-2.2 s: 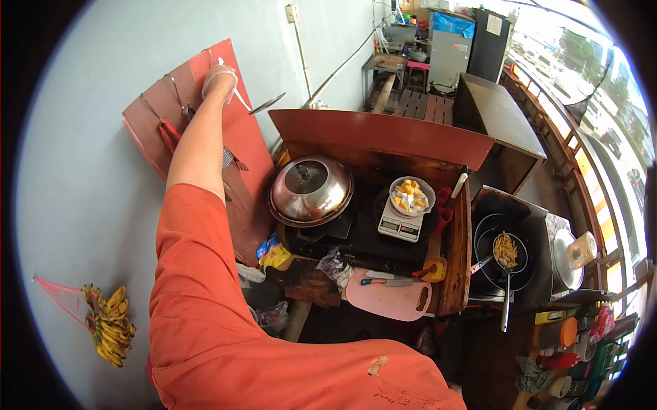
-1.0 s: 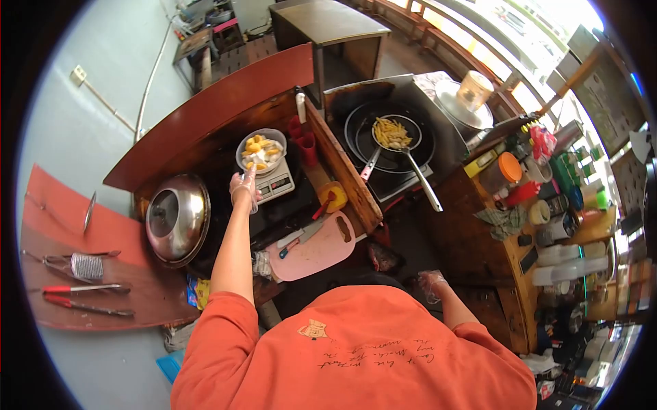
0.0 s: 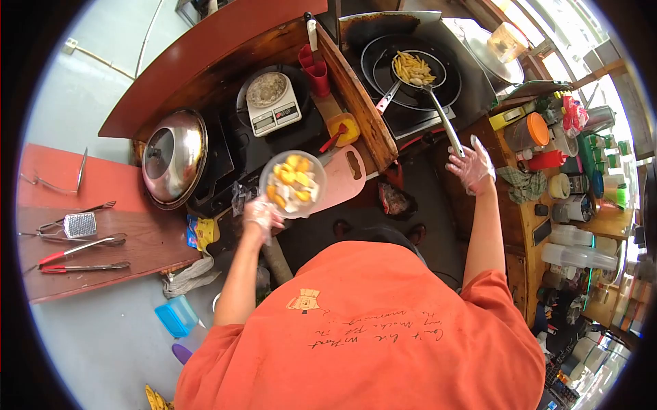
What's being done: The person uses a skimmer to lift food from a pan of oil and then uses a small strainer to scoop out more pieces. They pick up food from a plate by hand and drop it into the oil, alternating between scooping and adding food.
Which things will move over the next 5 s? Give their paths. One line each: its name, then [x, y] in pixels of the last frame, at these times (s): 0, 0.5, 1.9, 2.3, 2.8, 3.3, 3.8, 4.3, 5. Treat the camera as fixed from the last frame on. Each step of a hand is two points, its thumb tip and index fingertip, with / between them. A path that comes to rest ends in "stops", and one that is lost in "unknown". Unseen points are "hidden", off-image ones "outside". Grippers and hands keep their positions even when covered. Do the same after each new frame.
clear plastic bowl: [293, 183] [334, 175] [338, 172] stops
long-handled metal skimmer with fries: [424, 80] [425, 82] [432, 63] [434, 73] [442, 73] [447, 70] [458, 72] stops
handful of yellow and white food pieces: hidden hidden hidden hidden hidden [354, 118] [415, 86] [419, 89] [424, 93]
left hand: [271, 198]/[275, 197] [322, 189]/[321, 187] [336, 171]/[318, 159] [328, 168]/[320, 159] [320, 164]/[310, 158] [350, 107]/[337, 97] [423, 73]/[412, 66] [411, 67]/[405, 61] [428, 86]/[422, 81]
right hand: [475, 135]/[456, 143] [449, 124]/[444, 132] [481, 123]/[478, 129] [478, 131]/[475, 138] [482, 133]/[479, 140] [493, 130]/[491, 137] [504, 129]/[504, 137] stops

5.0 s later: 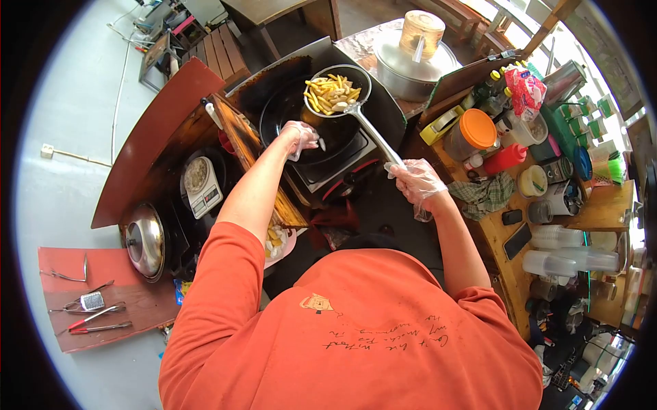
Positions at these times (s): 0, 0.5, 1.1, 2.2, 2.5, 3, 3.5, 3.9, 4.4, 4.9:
long-handled metal skimmer with fries: [348, 102] [350, 104] [348, 107] [330, 118] [325, 119] [321, 122] [332, 110] [354, 100] [357, 101] [313, 115]
handful of yellow and white food pieces: hidden hidden hidden hidden hidden hidden [222, 206] [306, 137] hidden hidden
left hand: [319, 132]/[315, 128] [282, 131]/[279, 126] [275, 115]/[278, 109] [245, 236]/[239, 230] [276, 241]/[262, 239] [263, 248]/[260, 240] [224, 202]/[217, 192] [314, 131]/[307, 125] [287, 94]/[288, 93] [247, 246]/[242, 238]
right hand: [391, 164]/[396, 174] [394, 166]/[399, 177] [399, 171]/[402, 182] [389, 171]/[392, 180] [385, 172]/[387, 181] [382, 178]/[384, 186] [392, 169]/[393, 176] [411, 170]/[413, 179] [412, 171]/[415, 182] [378, 170]/[381, 179]

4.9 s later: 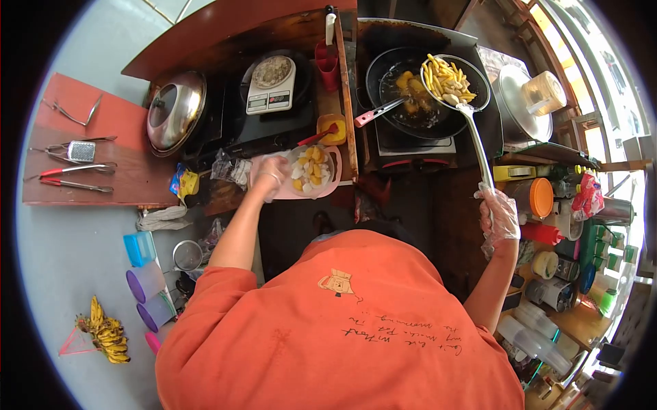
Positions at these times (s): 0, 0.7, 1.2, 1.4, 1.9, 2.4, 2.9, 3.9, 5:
long-handled metal skimmer with fries: [462, 100] [471, 117] [492, 133] [497, 143] [466, 124] [471, 114] [497, 130] [503, 154] [499, 170]
handful of yellow and white food pieces: hidden hidden hidden hidden hidden [294, 147] [402, 92] [383, 74] hidden
left hand: [286, 169]/[285, 158] [309, 168]/[310, 151] [305, 172]/[297, 156] [310, 173]/[304, 159] [302, 166]/[300, 159] [295, 142]/[300, 142] [405, 97]/[403, 93] [377, 74]/[376, 77] [439, 135]/[460, 126]
right hand: [487, 184]/[481, 193] [480, 202]/[475, 212] [477, 200]/[471, 208] [475, 200]/[470, 216] [471, 206]/[466, 209] [485, 192]/[480, 198] [502, 213]/[498, 220] [493, 236]/[488, 244] [470, 247]/[466, 256]

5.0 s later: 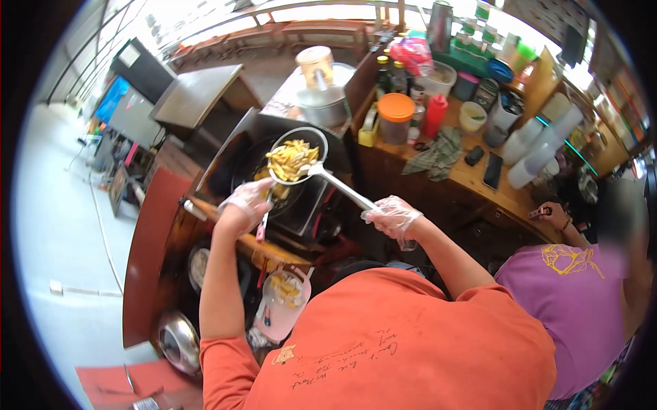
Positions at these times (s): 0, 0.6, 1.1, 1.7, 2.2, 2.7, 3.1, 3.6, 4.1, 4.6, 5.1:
long-handled metal skimmer with fries: [310, 164] [274, 192] [271, 203] [272, 197] [271, 194] [272, 194] [269, 197] [263, 202] [263, 203] [267, 201] [269, 195]
handful of yellow and white food pieces: hidden hidden hidden hidden hidden hidden hidden [262, 290] [257, 291] [252, 290] [234, 280]
left hand: [266, 202]/[271, 181] [242, 311]/[244, 296] [268, 313]/[269, 307] [293, 289]/[292, 278] [292, 289]/[294, 277] [291, 286]/[293, 281] [277, 287]/[276, 280] [266, 287]/[259, 280] [259, 288]/[253, 281] [250, 284]/[244, 279] [230, 276]/[224, 269]
right hand: [365, 212]/[375, 218] [324, 245]/[333, 248] [322, 252]/[328, 253] [321, 254]/[328, 254] [317, 250]/[323, 252] [318, 250]/[324, 252] [315, 251]/[322, 252] [311, 253]/[316, 255] [312, 250]/[318, 252] [315, 247]/[320, 249] [317, 241]/[323, 243]

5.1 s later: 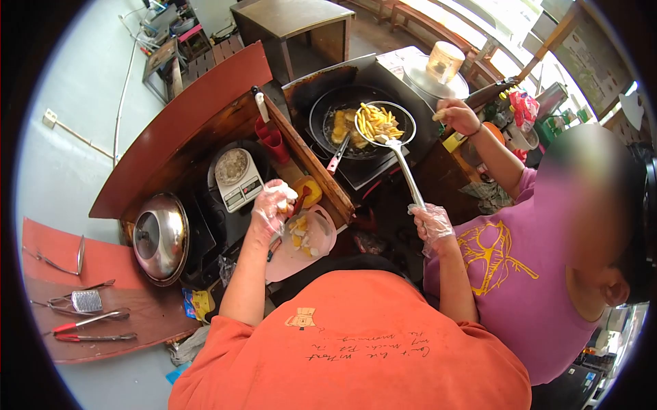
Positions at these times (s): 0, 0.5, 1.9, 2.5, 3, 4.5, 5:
long-handled metal skimmer with fries: [392, 138] [404, 135] [439, 102] [444, 100] [443, 85] [415, 93] [391, 112]
handful of yellow and white food pieces: [286, 198] [329, 125] [372, 121] hidden hidden hidden hidden
left hand: [286, 191]/[280, 180] [335, 116]/[332, 107] [384, 119]/[376, 122] [380, 118]/[374, 122] [344, 112]/[339, 115] [349, 112]/[350, 107] [295, 249]/[292, 242]
right hand: [414, 204]/[415, 209] [418, 201]/[422, 207] [462, 166]/[465, 171] [460, 162]/[462, 167] [455, 143]/[456, 148] [449, 156]/[452, 160] [433, 173]/[431, 176]

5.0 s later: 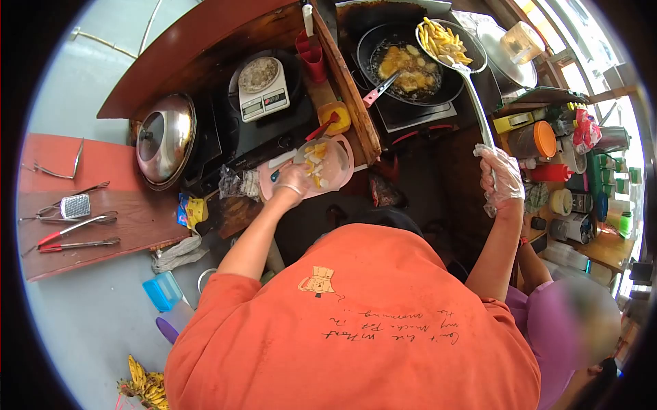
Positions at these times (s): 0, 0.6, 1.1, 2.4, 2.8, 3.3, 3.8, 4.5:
long-handled metal skimmer with fries: [459, 61] [455, 71] [453, 66] [481, 57] [491, 71] [476, 69] [456, 58] [465, 60]
handful of yellow and white food pieces: hidden hidden hidden [358, 72] [385, 57] hidden hidden hidden
left hand: [304, 176]/[304, 168] [323, 154]/[322, 144] [327, 159]/[318, 143] [359, 76]/[358, 64] [394, 47]/[393, 43] [346, 74]/[344, 69] [339, 172]/[328, 150] [339, 154]/[331, 143]
right hand: [484, 148]/[480, 149] [472, 167]/[468, 168] [475, 154]/[472, 156] [506, 134]/[508, 137] [509, 149]/[512, 154] [503, 145]/[502, 148] [493, 131]/[491, 135] [498, 138]/[495, 141]

